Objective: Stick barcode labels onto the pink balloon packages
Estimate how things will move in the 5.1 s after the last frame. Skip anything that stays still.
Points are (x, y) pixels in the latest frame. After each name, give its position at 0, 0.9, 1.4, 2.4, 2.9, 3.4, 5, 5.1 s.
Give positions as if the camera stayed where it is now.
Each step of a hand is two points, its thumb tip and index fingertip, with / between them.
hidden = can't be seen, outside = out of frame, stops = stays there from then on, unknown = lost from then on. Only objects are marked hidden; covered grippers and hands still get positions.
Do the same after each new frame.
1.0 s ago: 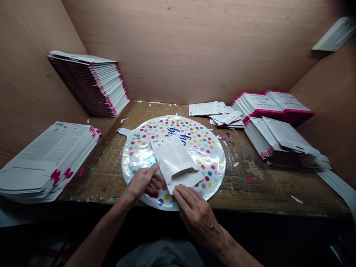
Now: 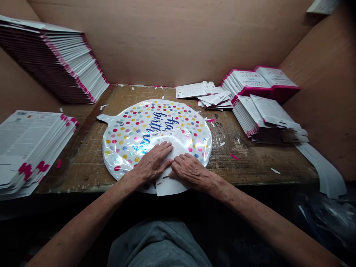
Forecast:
white and pink balloon package: (170, 159) (172, 153) (179, 154) (155, 115) (278, 88) (265, 108) (265, 111) (265, 111)
left hand: (171, 161)/(174, 149) (169, 176)/(168, 181) (174, 169)/(166, 163) (148, 127)/(149, 132) (165, 135)/(162, 136) (147, 162)/(142, 146) (134, 165)/(142, 162) (111, 153)/(118, 156)
right hand: (172, 177)/(178, 173) (183, 175)/(185, 177) (194, 179)/(188, 172) (175, 185)/(174, 184) (280, 103)/(275, 115) (266, 109)/(283, 107) unknown

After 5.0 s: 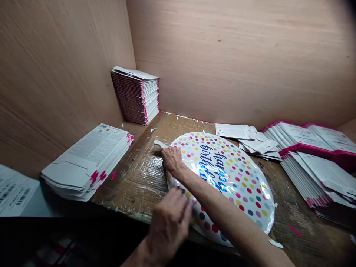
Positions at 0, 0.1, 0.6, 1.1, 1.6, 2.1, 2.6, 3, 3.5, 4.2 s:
polka-dot birthday balloon: hidden (218, 182) (216, 182) (214, 179) (211, 192) (215, 181) (226, 175) (224, 185) (234, 194) (261, 212)
left hand: (187, 202)/(192, 199) (169, 181)/(171, 185) (166, 147)/(165, 155) (168, 142)/(168, 143) (177, 152)/(177, 152) (183, 135)/(180, 132) (188, 135)/(187, 131) (197, 143)/(193, 135) (207, 189)/(195, 195) (225, 229)/(205, 249)

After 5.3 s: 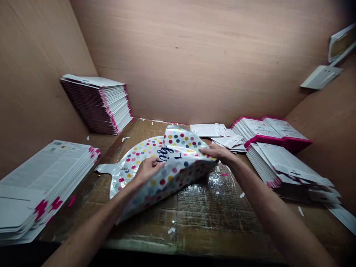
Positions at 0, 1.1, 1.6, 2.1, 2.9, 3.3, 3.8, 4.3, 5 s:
polka-dot birthday balloon: (184, 154) (187, 156) (184, 160) (184, 160) (186, 172) (187, 181) (170, 206) (160, 175) (170, 201)
polka-dot birthday balloon: (150, 177) (162, 201) stops
right hand: (200, 152)/(204, 157) (218, 174)/(218, 172) (212, 166)/(214, 174) (211, 163)/(212, 165) unknown

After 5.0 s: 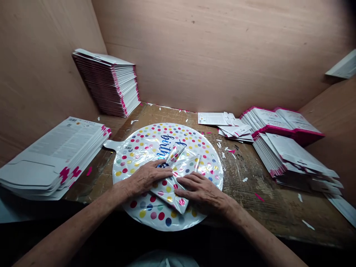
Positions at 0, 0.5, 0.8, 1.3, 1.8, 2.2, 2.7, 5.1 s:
polka-dot birthday balloon: (177, 178) (185, 159) (185, 159) (182, 176) (191, 193) (202, 189) (207, 196) hidden
white and pink balloon package: (53, 150) (53, 150) (53, 150) (53, 150) (53, 150) (57, 146) (159, 168) (176, 164)
left hand: (155, 177)/(174, 176) (169, 165)/(171, 164) (174, 155)/(169, 156) (175, 157)/(171, 155) (82, 158)/(76, 158) (82, 151)/(76, 157) (163, 168)/(158, 166) (165, 165)/(192, 164)
right hand: (187, 198)/(176, 194) (198, 163)/(197, 168) (194, 156)/(198, 154) (177, 165)/(177, 159) (184, 175)/(193, 182) (191, 174)/(197, 181) (202, 178)/(208, 186) (173, 186)/(173, 176)

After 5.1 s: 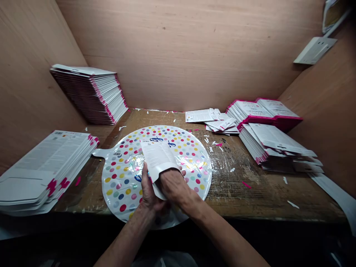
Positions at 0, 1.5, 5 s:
polka-dot birthday balloon: (156, 172) (156, 172) (164, 166)
white and pink balloon package: (159, 163) (189, 181) (276, 138)
left hand: (147, 165)/(176, 162) (189, 186)/(190, 179) (181, 179)/(172, 165)
right hand: (156, 184)/(157, 175) (208, 224)/(205, 212) (109, 154)/(109, 156)

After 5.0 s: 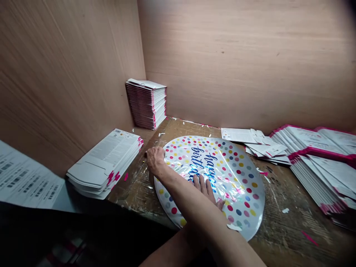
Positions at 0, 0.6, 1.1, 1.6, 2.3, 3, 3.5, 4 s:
polka-dot birthday balloon: (207, 182) (202, 184) (212, 182) (221, 183) (220, 207) (214, 169) (214, 171) (219, 181)
right hand: (153, 156)/(152, 157) (164, 146)/(163, 150) (208, 224)/(204, 197) (262, 182)/(248, 176) (241, 265)/(241, 226) (233, 168)/(237, 177) (239, 185)/(240, 178) unknown

